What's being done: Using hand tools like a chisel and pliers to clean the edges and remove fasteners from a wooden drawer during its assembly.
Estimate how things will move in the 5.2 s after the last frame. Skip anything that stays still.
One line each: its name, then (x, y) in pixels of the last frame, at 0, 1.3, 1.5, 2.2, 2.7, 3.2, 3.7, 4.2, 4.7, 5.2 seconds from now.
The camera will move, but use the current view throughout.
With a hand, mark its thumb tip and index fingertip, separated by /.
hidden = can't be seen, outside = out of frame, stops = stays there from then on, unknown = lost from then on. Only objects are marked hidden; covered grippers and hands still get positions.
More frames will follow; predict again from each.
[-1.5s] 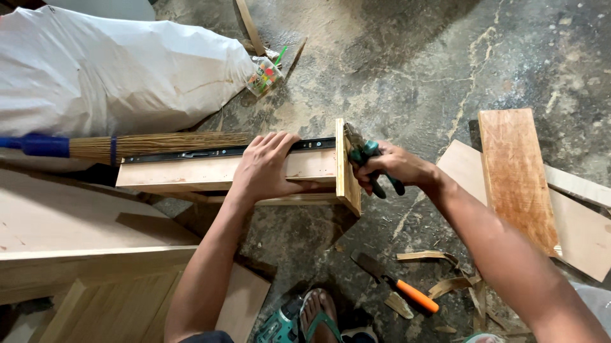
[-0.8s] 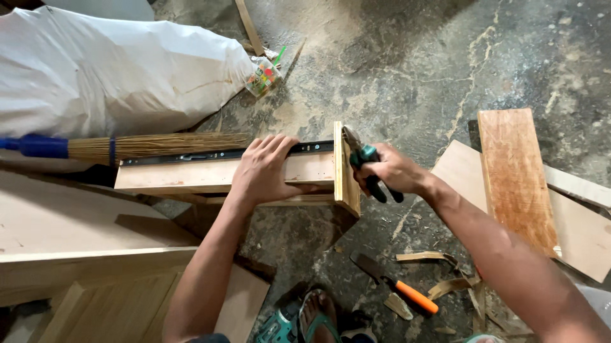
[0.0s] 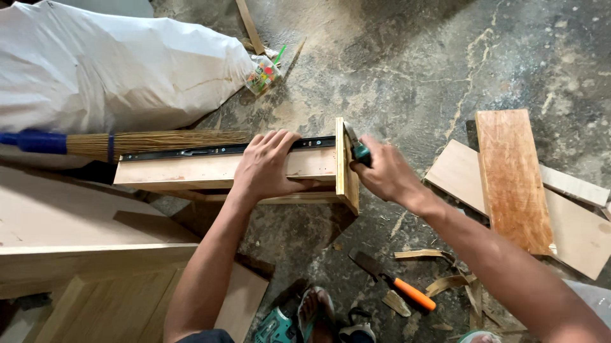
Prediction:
wooden drawer with black slide rail: (242, 171) (245, 169) (247, 168) (248, 165) (263, 163) (266, 164) (257, 168) (257, 165) (259, 148) (258, 148)
pliers with teal and black handles: (362, 153) (362, 150) (362, 154) (392, 162) (393, 248) (391, 264) (389, 262) (385, 223) (370, 224) (365, 221)
left hand: (316, 188)/(299, 140) (318, 186)/(300, 140) (318, 185)/(301, 140) (317, 183)/(301, 138) (318, 184)/(303, 138) (321, 182)/(304, 138) (311, 188)/(303, 139) (316, 182)/(302, 135) (315, 152)/(301, 110) (313, 156)/(300, 112)
right hand: (354, 173)/(358, 160) (360, 170)/(362, 157) (359, 173)/(358, 164) (378, 170)/(374, 171) (389, 238)/(384, 254) (388, 260)/(389, 267) (382, 249)/(397, 259) (378, 229)/(381, 232) (359, 230)/(368, 230) (354, 228)/(362, 232)

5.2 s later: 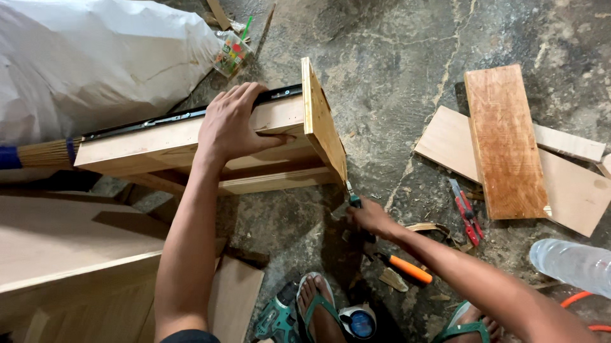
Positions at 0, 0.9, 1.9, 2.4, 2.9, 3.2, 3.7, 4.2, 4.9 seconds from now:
pliers with teal and black handles: (355, 202) (356, 203) (384, 220) (375, 226) (356, 210) (356, 205) (358, 208) (358, 205) (370, 209)
right hand: (344, 211)/(354, 213) (346, 214)/(347, 226) (380, 223)/(360, 229) (364, 233)/(358, 234) (346, 224)/(349, 227) (334, 219)/(338, 227) (352, 207)/(353, 214) (352, 216)/(352, 225) (362, 209)/(359, 213)

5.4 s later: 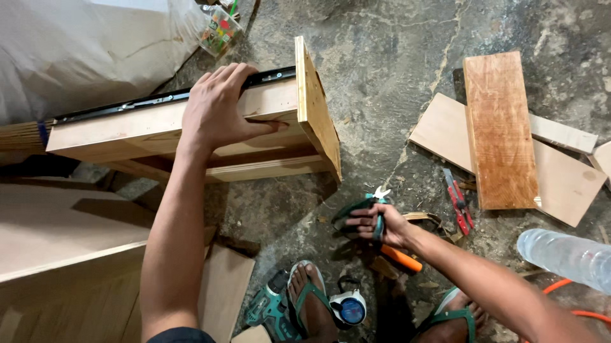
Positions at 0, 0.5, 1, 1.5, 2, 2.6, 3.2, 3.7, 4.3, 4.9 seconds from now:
wooden drawer with black slide rail: (208, 125) (213, 127) (211, 129) (208, 129) (208, 129) (205, 130) (202, 129) (202, 131) (202, 138) (201, 137)
pliers with teal and black handles: (375, 206) (368, 190) (352, 149) (341, 146) (346, 143) (344, 144) (341, 138) (346, 133) (360, 137) (342, 146)
left hand: (283, 128)/(258, 72) (279, 132)/(258, 76) (277, 131)/(254, 78) (279, 133)/(255, 78) (279, 134)/(255, 80) (280, 135)/(256, 81) (278, 131)/(254, 77) (279, 135)/(255, 81) (279, 140)/(254, 86) (276, 137)/(252, 86)
right hand: (369, 215)/(351, 214) (353, 202)/(352, 199) (344, 161)/(350, 164) (334, 158)/(343, 155) (340, 154)/(345, 156) (339, 159)/(340, 163) (339, 152)/(346, 159) (349, 148)/(358, 150) (355, 152)/(357, 154) (333, 161)/(340, 159)

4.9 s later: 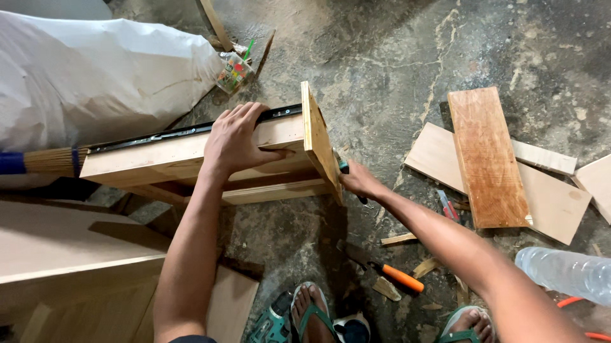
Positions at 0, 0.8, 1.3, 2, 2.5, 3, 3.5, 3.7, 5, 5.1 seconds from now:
pliers with teal and black handles: (345, 169) (342, 166) (352, 156) (349, 168) (343, 168) (352, 156) (348, 167) (347, 166) (350, 162) (352, 159)
right hand: (337, 182)/(343, 181) (337, 179)/(343, 179) (359, 158)/(365, 168) (338, 180)/(344, 175) (336, 176)/(341, 172) (360, 167)/(362, 161) (344, 182)/(347, 175) (343, 179)/(346, 176) (346, 176)/(352, 173) (352, 174)/(357, 171)

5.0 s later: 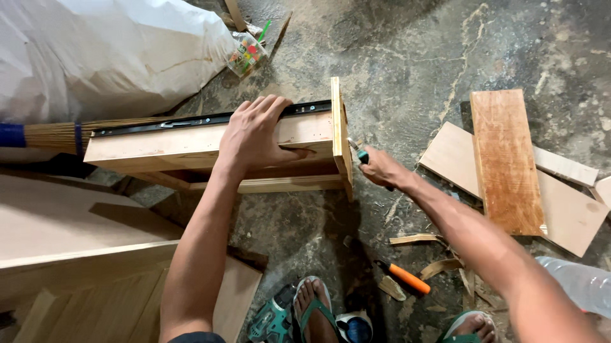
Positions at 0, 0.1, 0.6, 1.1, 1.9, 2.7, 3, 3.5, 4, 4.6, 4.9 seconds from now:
wooden drawer with black slide rail: (234, 145) (234, 145) (239, 141) (240, 133) (243, 125) (241, 126) (241, 130) (240, 131) (237, 135) stops
pliers with teal and black handles: (364, 157) (366, 155) (393, 175) (414, 220) (363, 214) (363, 212) (369, 205) (372, 207) (365, 210) (384, 191) (394, 222)
left hand: (310, 159)/(292, 107) (309, 158)/(292, 106) (305, 155)/(290, 105) (309, 142)/(291, 93) (309, 128)/(290, 81) (311, 135)/(291, 86) (312, 144)/(292, 92) stops
right hand: (359, 172)/(364, 169) (365, 170)/(370, 167) (395, 186)/(394, 186) (419, 231)/(427, 233) (357, 224)/(354, 229) (363, 220)/(363, 227) (372, 216)/(383, 220) (376, 217)/(378, 223) (367, 219)/(366, 227) (381, 201)/(387, 207) (385, 226)/(382, 229)

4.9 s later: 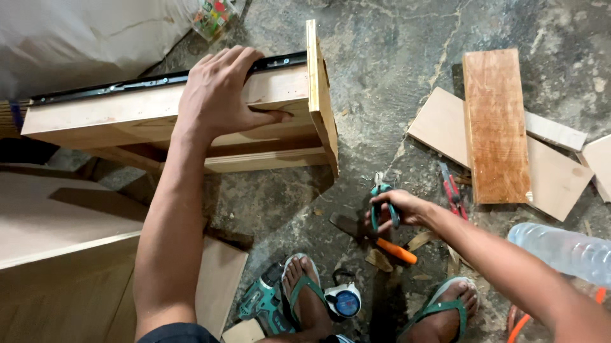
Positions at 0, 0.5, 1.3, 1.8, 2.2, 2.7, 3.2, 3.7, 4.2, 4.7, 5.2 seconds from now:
wooden drawer with black slide rail: (200, 111) (203, 112) (202, 106) (199, 107) (198, 110) (201, 111) (214, 97) (216, 79) (217, 85) (214, 104) (211, 108)
pliers with teal and black handles: (383, 195) (364, 194) (349, 192) (348, 188) (356, 184) (367, 181) (366, 194) (349, 177) (349, 170) (357, 161) (360, 156)
left hand: (290, 118)/(262, 57) (287, 121)/(263, 61) (288, 114)/(262, 51) (287, 114)/(261, 53) (287, 118)/(261, 53) (290, 120)/(261, 56) (288, 103)/(263, 48) (281, 81)/(259, 24) (281, 91)/(261, 32) (281, 113)/(263, 52) (279, 116)/(261, 55)
right hand: (374, 200)/(370, 203) (354, 202)/(357, 212) (341, 202)/(338, 209) (342, 196)/(343, 203) (361, 193)/(363, 198) (359, 192)/(365, 198) (357, 199)/(353, 208) (341, 186)/(338, 192) (357, 182)/(358, 193) (367, 173)/(371, 171) (375, 155)/(371, 152)

